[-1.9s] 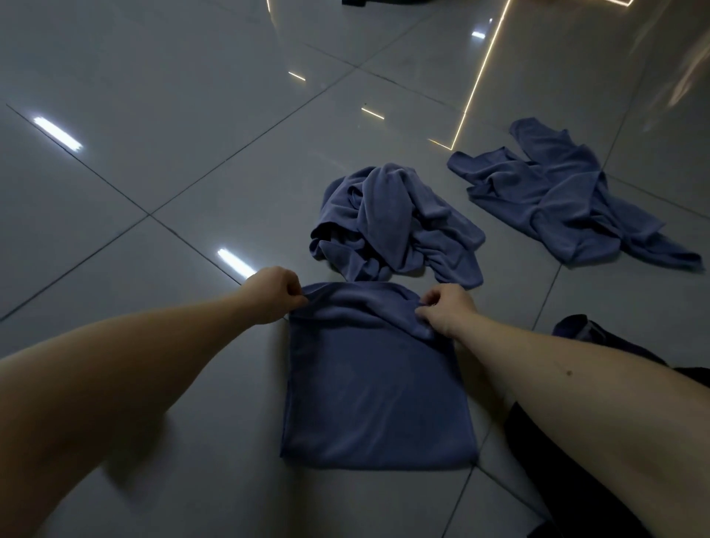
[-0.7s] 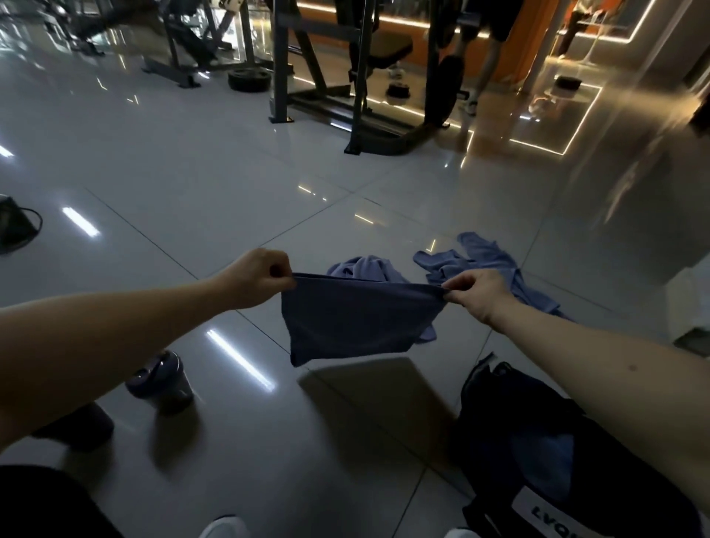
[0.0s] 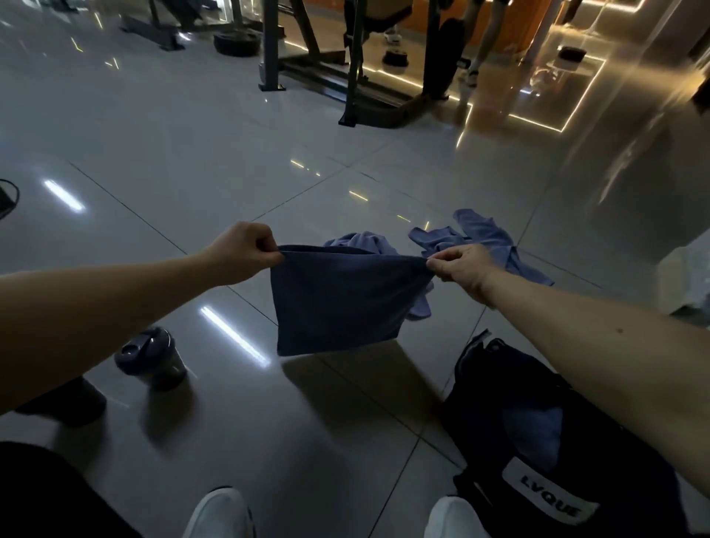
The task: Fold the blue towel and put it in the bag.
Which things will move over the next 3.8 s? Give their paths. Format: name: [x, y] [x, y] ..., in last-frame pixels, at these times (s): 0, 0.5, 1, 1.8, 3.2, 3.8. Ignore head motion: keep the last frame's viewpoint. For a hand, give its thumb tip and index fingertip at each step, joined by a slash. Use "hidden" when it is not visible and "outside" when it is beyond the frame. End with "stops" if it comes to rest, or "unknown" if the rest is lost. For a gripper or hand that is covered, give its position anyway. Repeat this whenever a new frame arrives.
blue towel: [344, 297] [357, 301] [358, 273] [363, 275] [343, 392] [346, 385]
left hand: [282, 257]/[271, 259] [288, 253]/[276, 253] [279, 227]/[280, 228] [284, 236]/[287, 239] [292, 357]/[290, 356] [287, 354]/[284, 352]
right hand: [427, 266]/[429, 263] [444, 265]/[446, 254] [447, 240]/[443, 240] [442, 239]/[440, 247] [398, 359]/[402, 364] [403, 356]/[404, 357]

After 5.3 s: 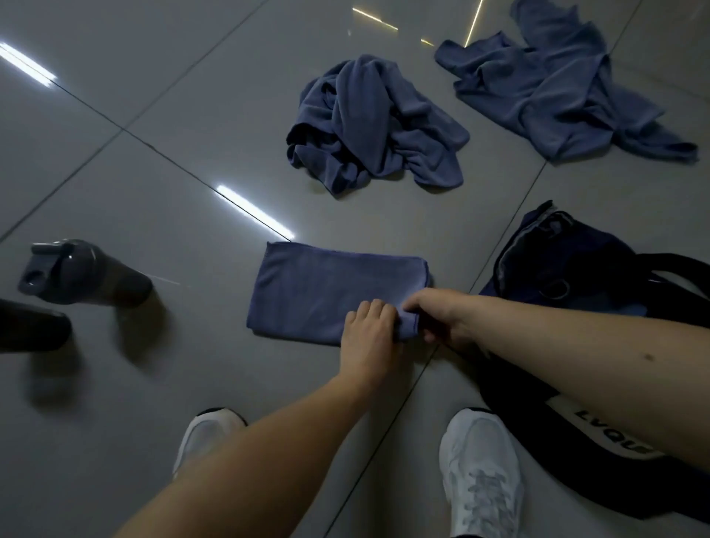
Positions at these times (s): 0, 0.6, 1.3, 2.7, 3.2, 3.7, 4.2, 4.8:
blue towel: [336, 293] [318, 294] [288, 302] [299, 287] [303, 287] [309, 289] [478, 234] [706, 349]
navy duffel bag: [599, 355] [599, 355] [599, 355] [599, 355] [599, 355] [599, 355] [599, 355] [568, 342]
left hand: [394, 341]/[388, 326] [367, 321]/[362, 334] [257, 319]/[255, 318] [281, 295]/[263, 300] [282, 295]/[260, 296] [294, 291]/[280, 284] [515, 250]/[467, 227] [708, 379]/[675, 341]
right hand: [406, 306]/[409, 315] [398, 268]/[399, 269] [270, 257]/[276, 261] [306, 330]/[311, 289] [311, 343]/[307, 301] [320, 293]/[326, 293] [498, 232]/[496, 241] outside

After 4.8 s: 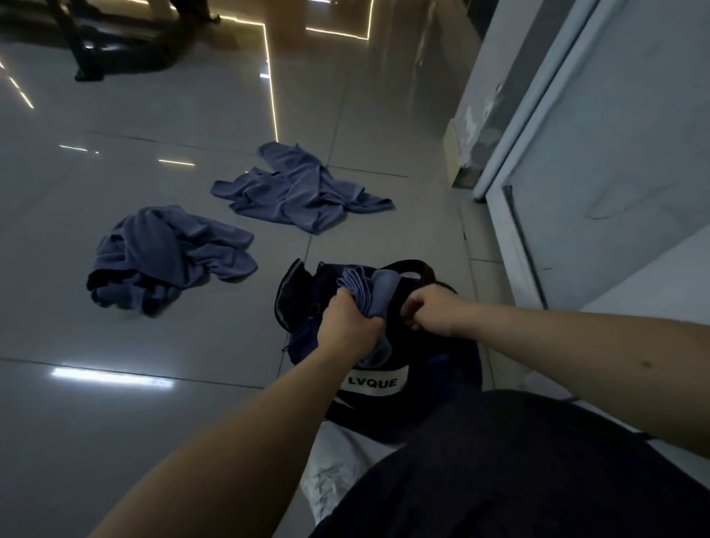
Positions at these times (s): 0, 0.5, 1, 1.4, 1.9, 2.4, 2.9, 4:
blue towel: [372, 305] [402, 315] [424, 325] [434, 318] [436, 318] [427, 321] [424, 315] [424, 325]
left hand: [380, 320]/[359, 308] [400, 341]/[386, 331] [423, 361]/[409, 336] [427, 356]/[417, 342] [425, 343]/[420, 309] [437, 361]/[444, 338] [439, 361]/[441, 319] [412, 339]/[412, 315]
right hand: [418, 318]/[400, 318] [434, 380]/[431, 380] [443, 380]/[431, 382] [451, 365]/[452, 373] [448, 339]/[458, 318] [464, 331]/[461, 331] [464, 325]/[465, 326] [444, 314]/[450, 313]

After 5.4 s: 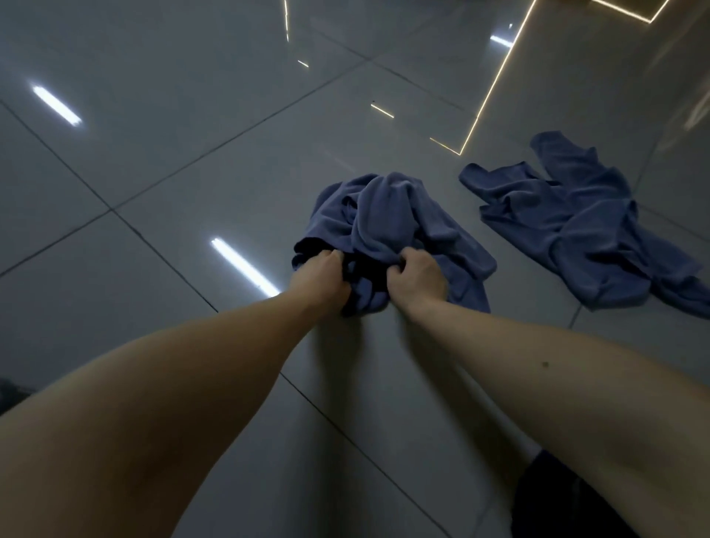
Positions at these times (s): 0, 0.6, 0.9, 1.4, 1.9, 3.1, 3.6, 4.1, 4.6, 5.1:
blue towel: [397, 235] [410, 152] [401, 53] outside outside [354, 507] [378, 299] hidden outside outside
left hand: [348, 277]/[343, 273] [425, 72]/[412, 78] outside outside/[432, 257] [451, 505]/outside [299, 261]/[315, 272] unknown
right hand: [398, 264]/[400, 270] outside unknown

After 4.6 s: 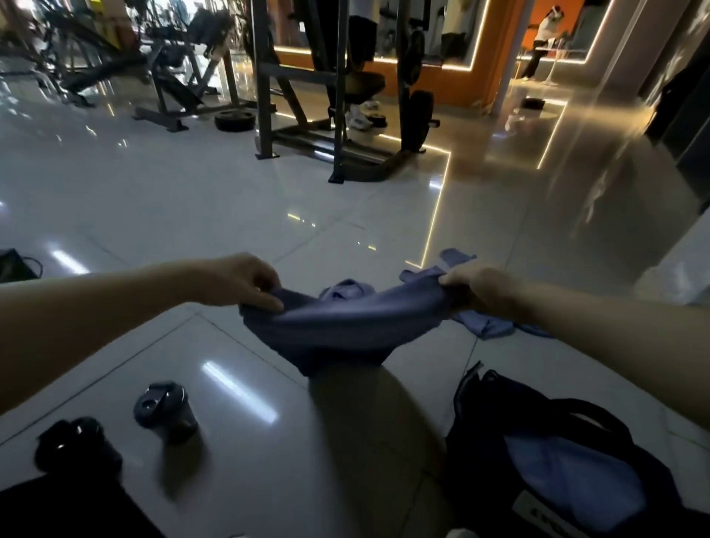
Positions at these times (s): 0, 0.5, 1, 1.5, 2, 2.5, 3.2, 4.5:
blue towel: [346, 327] [345, 415] [350, 411] [346, 413] [345, 409] [348, 398] [354, 359] [356, 344]
left hand: [279, 311]/[271, 307] [278, 446]/[273, 437] [298, 361]/[294, 363] [306, 351]/[301, 354] [308, 353]/[310, 352] [310, 347]/[306, 343] [300, 331]/[292, 331] [296, 311]/[291, 310]
right hand: [437, 283]/[437, 288] [421, 419]/[431, 424] [400, 356]/[403, 364] [379, 348]/[383, 352] [377, 351]/[379, 352] [382, 344]/[382, 339] [407, 323]/[411, 323] [423, 303]/[419, 296]

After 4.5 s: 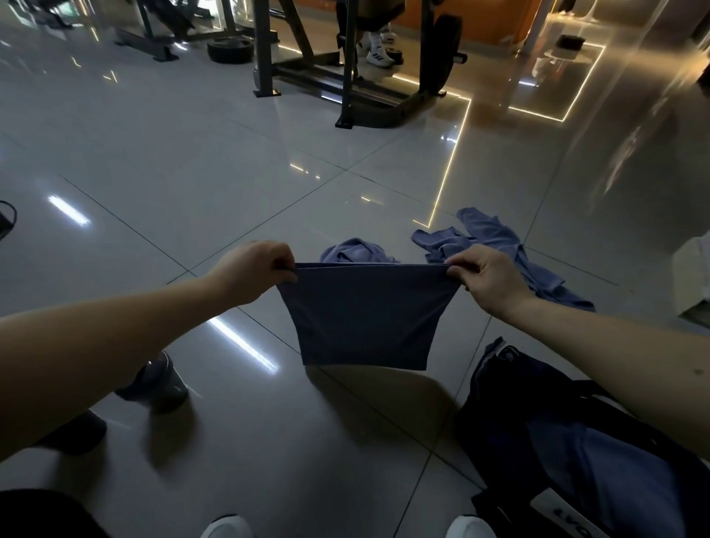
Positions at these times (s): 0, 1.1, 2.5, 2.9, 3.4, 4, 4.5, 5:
blue towel: [366, 314] [356, 330] [346, 434] stops
left hand: [295, 272]/[288, 270] [280, 343]/[294, 332] [305, 405]/[314, 396] [297, 390]/[297, 363] [297, 384]/[294, 357] [277, 382]/[272, 392] [322, 465]/[321, 456] [288, 512]/[302, 491]
right hand: [450, 268]/[445, 260] [431, 322]/[432, 324] [382, 395]/[380, 391] [373, 391]/[376, 355] [373, 394]/[377, 359] [378, 433]/[370, 392] [410, 516]/[402, 484] outside/[426, 520]

